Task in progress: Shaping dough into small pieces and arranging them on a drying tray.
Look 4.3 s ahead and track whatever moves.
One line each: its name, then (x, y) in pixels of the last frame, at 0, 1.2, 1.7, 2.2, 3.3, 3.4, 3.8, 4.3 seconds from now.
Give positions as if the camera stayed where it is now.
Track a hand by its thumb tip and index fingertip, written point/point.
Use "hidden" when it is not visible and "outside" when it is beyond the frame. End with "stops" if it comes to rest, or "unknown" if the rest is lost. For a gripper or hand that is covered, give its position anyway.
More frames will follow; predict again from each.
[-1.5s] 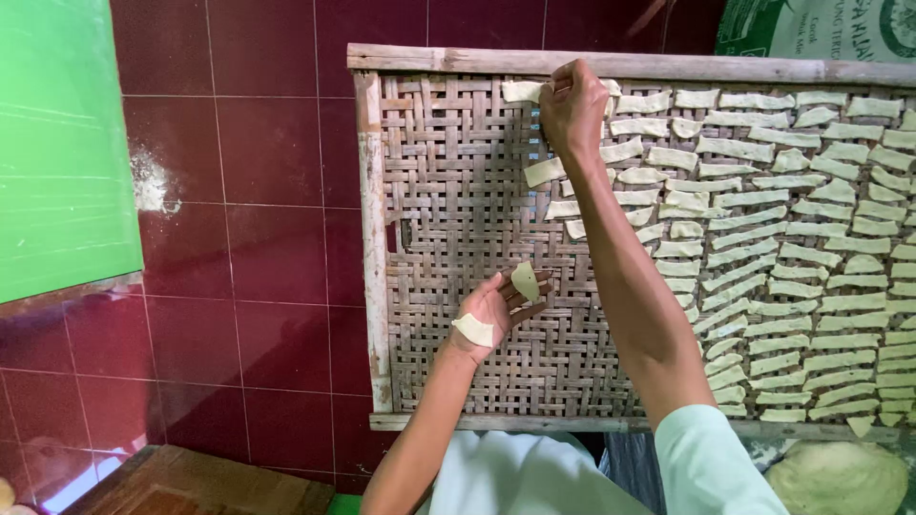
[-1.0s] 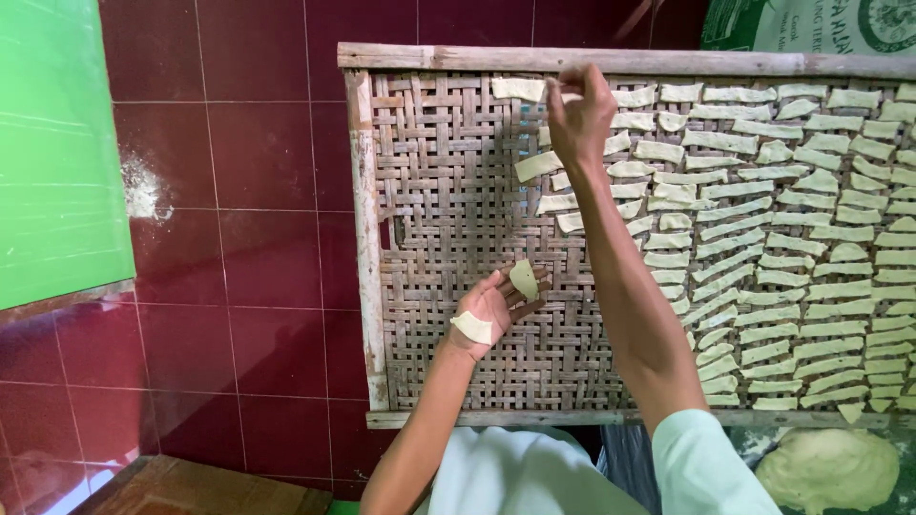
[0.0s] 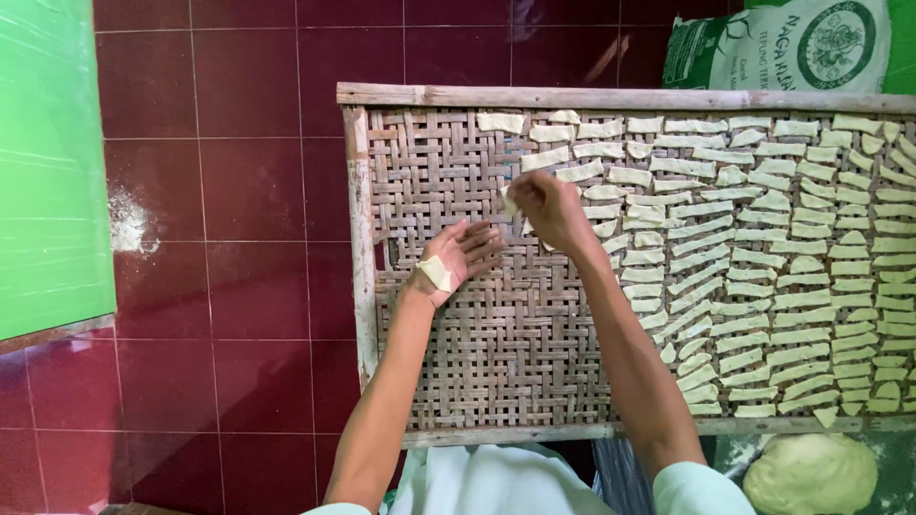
rounded flat dough piece: (508, 202) (499, 146) stops
flat dough strip: (435, 272) (447, 291) (474, 268) (473, 270) (478, 171) stops
left hand: (465, 220)/(487, 221) (466, 238)/(495, 236) (463, 231)/(465, 242) (448, 222)/(456, 237) (464, 177)/(456, 167) stops
right hand: (518, 199)/(510, 190) (543, 124)/(546, 118) (474, 281)/(475, 261) (480, 265)/(479, 256) (502, 167)/(503, 161) stops

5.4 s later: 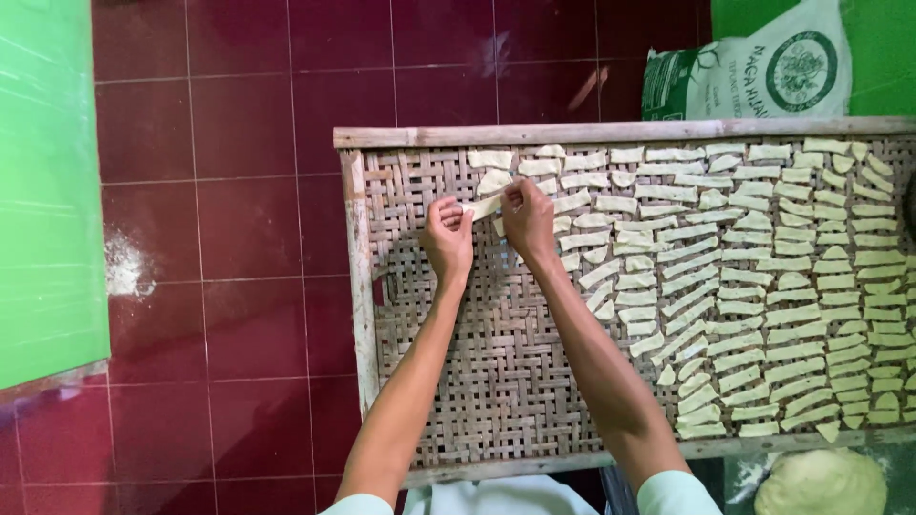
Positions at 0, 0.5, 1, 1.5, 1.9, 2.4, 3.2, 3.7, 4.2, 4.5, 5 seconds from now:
flat dough strip: (485, 206) (492, 215) (480, 236) stops
left hand: (471, 211)/(455, 201) (472, 233)/(463, 227) (515, 354)/(513, 344) (518, 387)/(524, 423) (523, 426)/(548, 438) (591, 498)/(605, 501) outside outside outside outside outside
right hand: (504, 198)/(505, 194) (515, 208)/(512, 202) (544, 327)/(542, 321) (526, 438)/(509, 423) (585, 468)/(568, 448) outside/(627, 506) outside outside outside outside outside

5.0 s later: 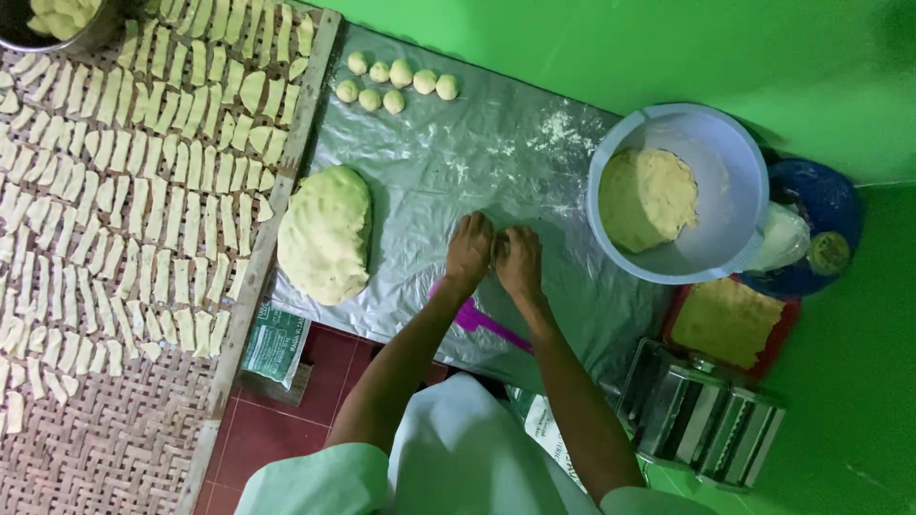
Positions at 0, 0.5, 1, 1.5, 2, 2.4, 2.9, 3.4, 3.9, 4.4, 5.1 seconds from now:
short dough strip: hidden hidden (461, 263) (453, 268) (461, 264) (461, 285) (366, 338) (238, 447) outside (81, 509) outside
short dough strip: hidden (489, 262) (483, 272) (481, 297) (487, 303) (474, 319) (388, 348) (275, 458) outside hidden hidden
left hand: (497, 238)/(489, 228) (479, 243)/(479, 233) (439, 272)/(435, 248) (456, 281)/(441, 267) (458, 275)/(453, 272) (457, 284)/(453, 286) (365, 342)/(365, 337) (234, 453)/(238, 446) outside outside outside
right hand: (500, 244)/(504, 230) (493, 259)/(493, 253) (489, 259)/(493, 254) (490, 287)/(491, 281) (496, 294)/(496, 288) (485, 280)/(471, 287) (358, 322)/(362, 328) (233, 439)/(253, 445) outside (92, 495)/(108, 483) (3, 460)/(16, 448)

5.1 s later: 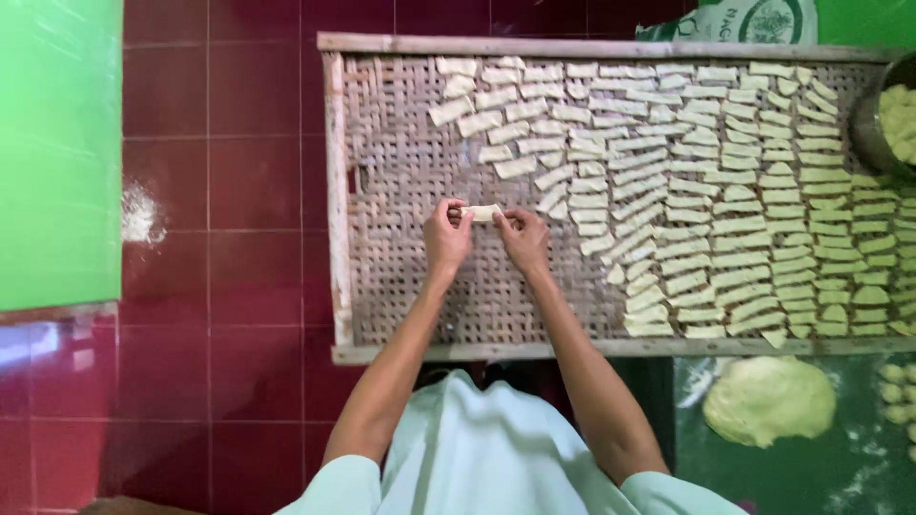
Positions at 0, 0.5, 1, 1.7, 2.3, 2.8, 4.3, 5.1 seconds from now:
short dough strip: (482, 213) (470, 160) (470, 164) (476, 169) (466, 168) stops
short dough strip: hidden hidden hidden hidden hidden (503, 280) (527, 192) (510, 203)
left hand: (472, 215)/(464, 207) (463, 166)/(457, 159) (462, 170)/(459, 163) (464, 175)/(458, 171) (476, 210)/(475, 200) (495, 290)/(495, 284) (517, 201)/(514, 202) (510, 223)/(512, 224)
right hand: (495, 216)/(500, 217) (484, 161)/(489, 161) (483, 166)/(490, 163) (495, 174)/(500, 170) (500, 199)/(505, 191) (505, 267)/(510, 249) (539, 195)/(540, 191) (550, 236)/(558, 226)

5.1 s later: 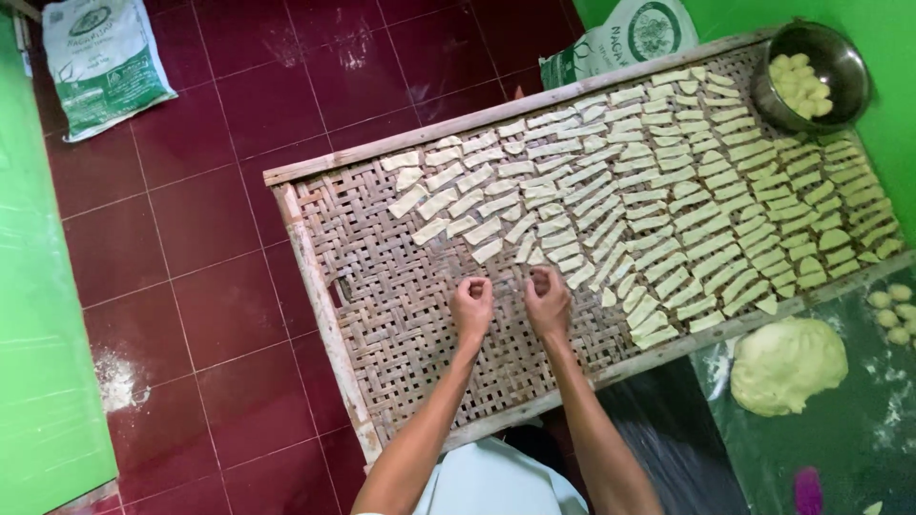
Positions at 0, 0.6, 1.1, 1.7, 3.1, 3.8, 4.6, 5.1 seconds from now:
small dough end piece: (873, 508) (873, 508) (873, 508) (873, 508) (805, 501) (571, 383) (458, 258) (456, 267)
left hand: (485, 284)/(488, 284) (578, 415)/(576, 414) outside/(656, 511) outside outside/(798, 510) (577, 393)/(565, 386) (454, 262)/(450, 259) (450, 273)/(449, 271)
right hand: (526, 285)/(530, 273) (609, 429)/(610, 421) outside outside outside/(842, 512) (587, 397)/(586, 385) (459, 264)/(469, 267) (464, 280)/(465, 275)

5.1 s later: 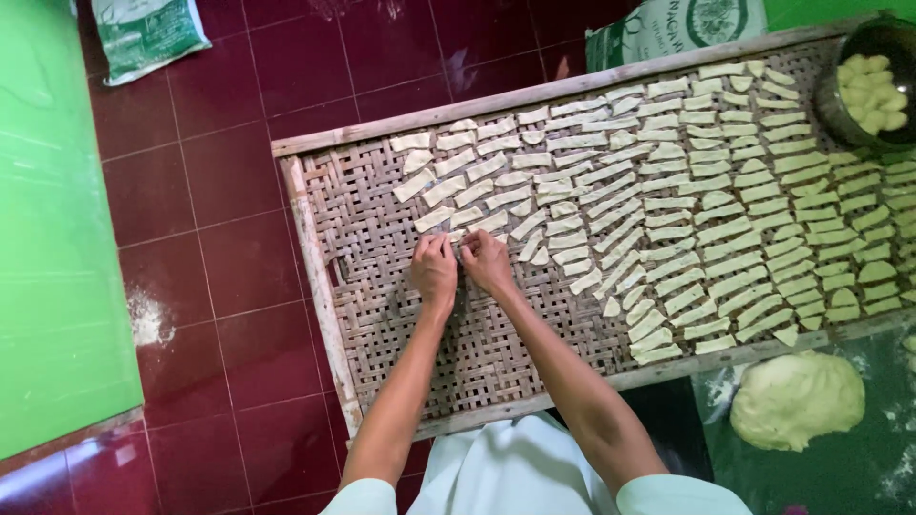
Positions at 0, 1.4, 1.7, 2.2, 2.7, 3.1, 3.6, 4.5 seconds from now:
small dough end piece: (457, 236) (422, 205) (422, 205) (422, 205) (422, 205) (422, 205) (422, 205) hidden
left hand: (447, 240)/(446, 238) (754, 492)/(748, 459) (753, 500)/(742, 477) (767, 494)/(772, 479) (858, 470)/(877, 470) (893, 458)/outside (900, 459)/outside (866, 473)/(896, 425)
right hand: (462, 249)/(464, 244) (762, 513)/(752, 503) (746, 504)/(738, 495) (730, 494)/(726, 492) (794, 489)/(789, 481) (902, 473)/(897, 471) outside outside

